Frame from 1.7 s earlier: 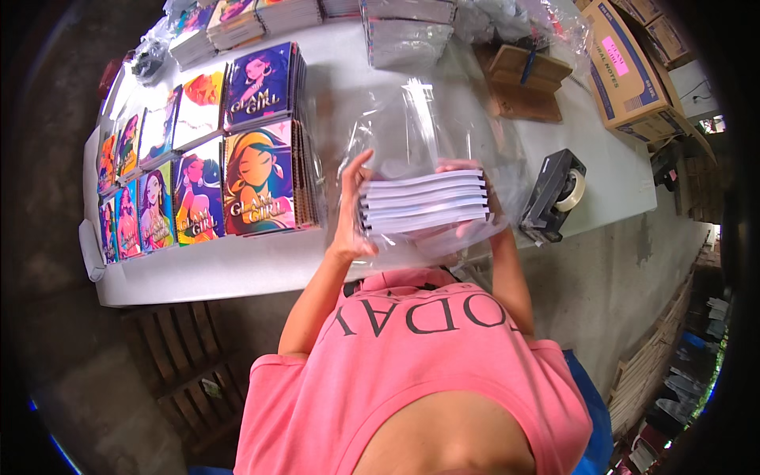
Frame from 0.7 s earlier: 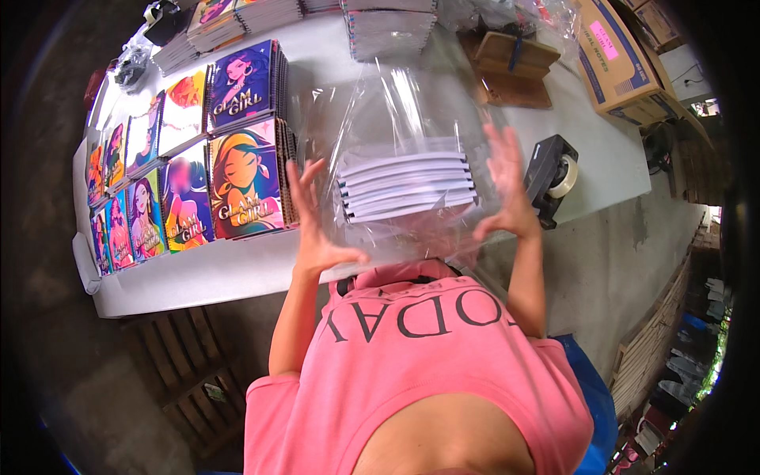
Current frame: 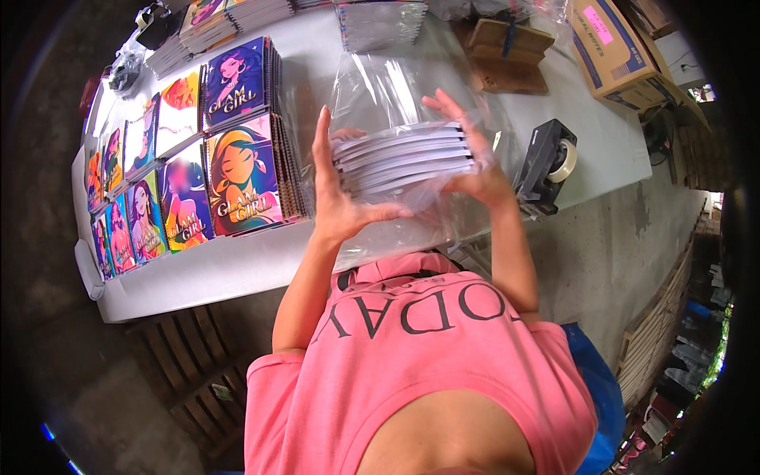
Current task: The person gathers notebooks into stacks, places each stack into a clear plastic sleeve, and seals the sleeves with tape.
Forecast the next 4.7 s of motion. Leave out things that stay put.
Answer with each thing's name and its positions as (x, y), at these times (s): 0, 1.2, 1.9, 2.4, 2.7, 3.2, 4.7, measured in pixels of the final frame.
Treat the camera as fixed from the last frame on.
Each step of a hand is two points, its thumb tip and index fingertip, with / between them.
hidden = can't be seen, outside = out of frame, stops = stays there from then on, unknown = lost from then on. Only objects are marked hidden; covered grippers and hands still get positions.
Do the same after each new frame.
stack of spiral notebooks in clear plastic wrap: (404, 163) (407, 149) (424, 146) (424, 146) (422, 147) (423, 148) (407, 146)
left hand: (415, 219)/(323, 113) (368, 220)/(414, 174) (374, 215)/(431, 160) (370, 214)/(432, 169) (368, 214)/(431, 170) (372, 211)/(430, 169) (396, 127)/(388, 119)
right hand: (431, 201)/(448, 90) (445, 191)/(437, 146) (564, 196)/(568, 196) (552, 219)/(545, 215) (522, 191)/(519, 176) (434, 134)/(430, 54) (418, 119)/(420, 112)

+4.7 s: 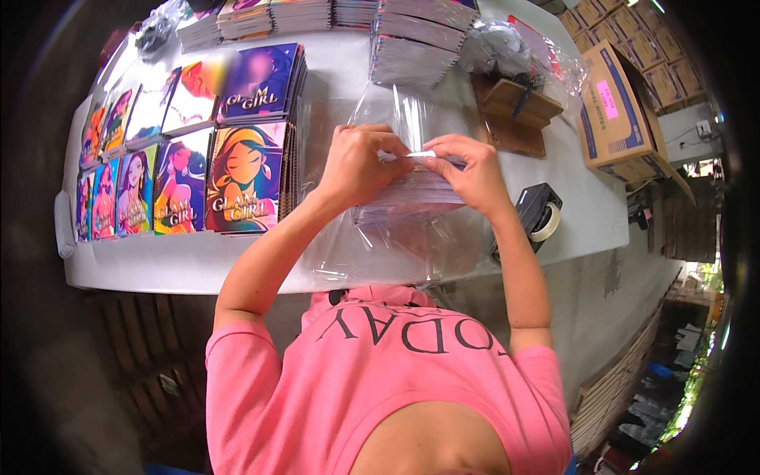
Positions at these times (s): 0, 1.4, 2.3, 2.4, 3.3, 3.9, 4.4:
stack of spiral notebooks in clear plastic wrap: (412, 185) (417, 181) (418, 181) (420, 185) (425, 203) (408, 195) (416, 207)
left hand: (406, 165)/(401, 157) (394, 206)/(412, 204) (394, 213)/(412, 204) (392, 211)/(422, 188) (372, 233)/(353, 177) (397, 244)/(331, 133) (413, 250)/(417, 219)
right hand: (428, 162)/(431, 156) (532, 274)/(533, 261) (413, 207)/(396, 225) (410, 209)/(397, 225) (438, 229)/(456, 176) (430, 252)/(459, 153) (459, 263)/(507, 194)

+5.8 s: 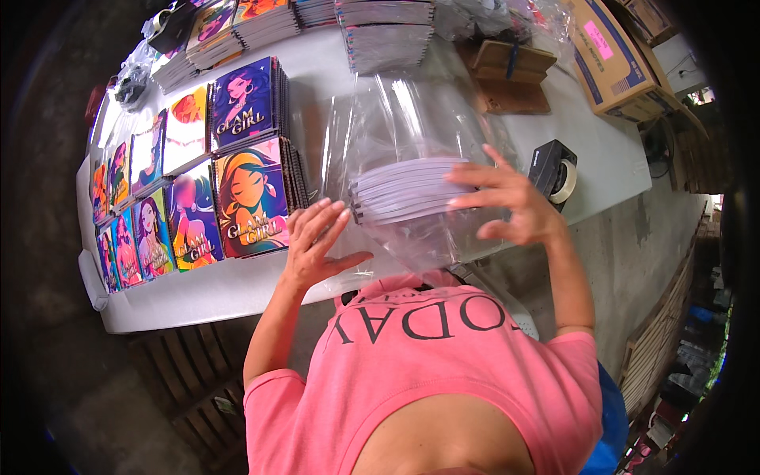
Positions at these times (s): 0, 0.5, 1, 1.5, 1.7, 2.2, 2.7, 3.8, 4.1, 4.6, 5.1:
stack of spiral notebooks in clear plastic wrap: (411, 192) (413, 189) (420, 179) (437, 182) (438, 183) (432, 185) (422, 189) (412, 191) stops
left hand: (366, 252)/(347, 212) (382, 255)/(422, 202) (384, 258)/(431, 194) (373, 258)/(444, 203) (376, 254)/(443, 201) (373, 254)/(443, 201) (361, 237)/(414, 191) (413, 177)/(407, 167) (405, 168)/(338, 82) (404, 168)/(364, 79) (407, 157)/(370, 79)
right hand: (481, 254)/(454, 215) (462, 241)/(454, 225) (417, 105)/(408, 87) (557, 218)/(547, 223) (558, 219)/(548, 219) (506, 201)/(500, 164) (476, 219)/(449, 176) (429, 188)/(449, 96) (432, 158)/(434, 96) (441, 129)/(427, 123) (439, 171)/(433, 140)

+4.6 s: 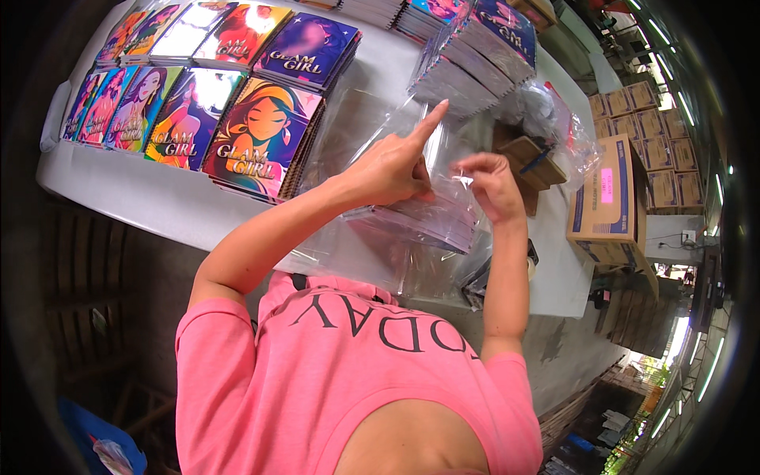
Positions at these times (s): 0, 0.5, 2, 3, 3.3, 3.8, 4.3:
left hand: (421, 191)/(441, 104) (428, 184)/(445, 107) (398, 228)/(419, 228) (395, 230)/(417, 230) (393, 234)/(433, 200) (383, 240)/(393, 170) (390, 242)/(398, 180)
right hand: (466, 179)/(459, 168) (444, 210)/(450, 184) (502, 311)/(495, 304) (422, 233)/(398, 248) (403, 234)/(388, 256) (387, 149)/(442, 97) (331, 153)/(393, 92)

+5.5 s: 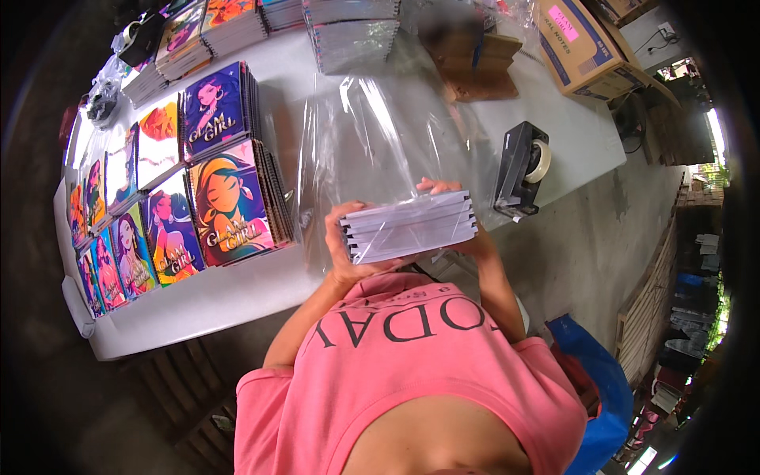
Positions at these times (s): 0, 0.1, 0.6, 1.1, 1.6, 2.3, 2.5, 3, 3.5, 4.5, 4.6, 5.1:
stack of spiral notebooks in clear plastic wrap: (408, 228) (409, 226) (423, 84) outside outside stops
brown wooden stand: (477, 64) (477, 64) (477, 64) (477, 64) (477, 64) (477, 64) (477, 64) (477, 64) (474, 59) (458, 79) stops
clear plastic sheet: (386, 160) (386, 160) (386, 160) (386, 160) (381, 139) (380, 171) (382, 178) (373, 176) stops
left hand: (399, 268)/(355, 205) (398, 256)/(351, 200) (407, 152)/(356, 110) outside (399, 193)/(394, 153) (285, 182)/(267, 147) (361, 189)/(378, 152) (430, 152)/(413, 119) (448, 149)/(446, 110) (398, 134)/(366, 109) (400, 137)/(368, 109) (477, 253)/(486, 216)
right hand: (427, 239)/(432, 190) (427, 232)/(431, 183) (436, 134)/(443, 92) outside (441, 84)/(433, 72) (447, 189)/(441, 151) (448, 194)/(449, 154) (470, 139)/(462, 102) (485, 39)/(474, 24) (464, 64)/(451, 50) (476, 74)/(469, 54) (517, 219)/(529, 208)

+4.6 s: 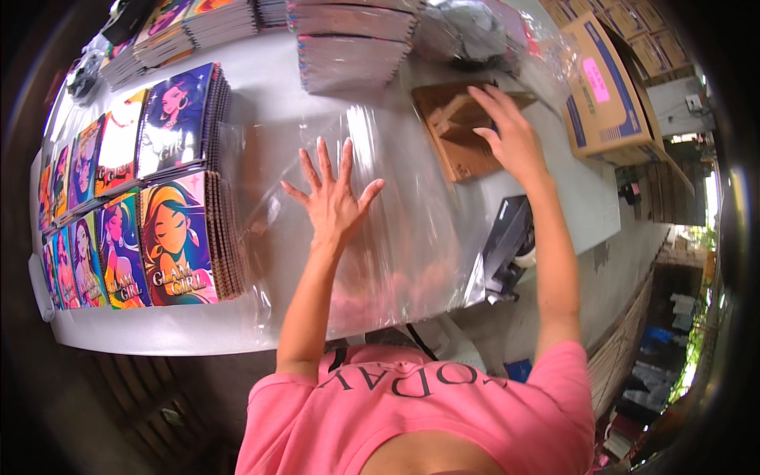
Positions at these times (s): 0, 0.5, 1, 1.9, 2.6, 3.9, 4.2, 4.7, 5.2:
Glam Girl notebook with orange headscarf cover: (177, 240) (177, 240) (177, 240) (177, 240) (177, 240) (177, 240) (177, 227) (131, 348) (126, 352)
Glam Girl notebook with blue and purple cover: (121, 249) (121, 249) (121, 249) (121, 249) (121, 249) (121, 249) (121, 249) (121, 249) (95, 268)
left hand: (380, 185)/(348, 145) (443, 319)/(460, 282) (440, 323)/(465, 290) (242, 309)/(244, 292) (184, 288)/(232, 275) (205, 368)/(204, 361) (164, 380)/(152, 367) (102, 355)/(107, 325) (108, 384)/(105, 358)
right hand: (486, 126)/(483, 100) (493, 287)/(509, 277) (495, 277)/(511, 270) (279, 259)/(262, 230) (282, 282)/(256, 255) (250, 203)/(240, 182) (192, 297)/(169, 270) (132, 401)/(105, 379) (105, 300)/(96, 283)

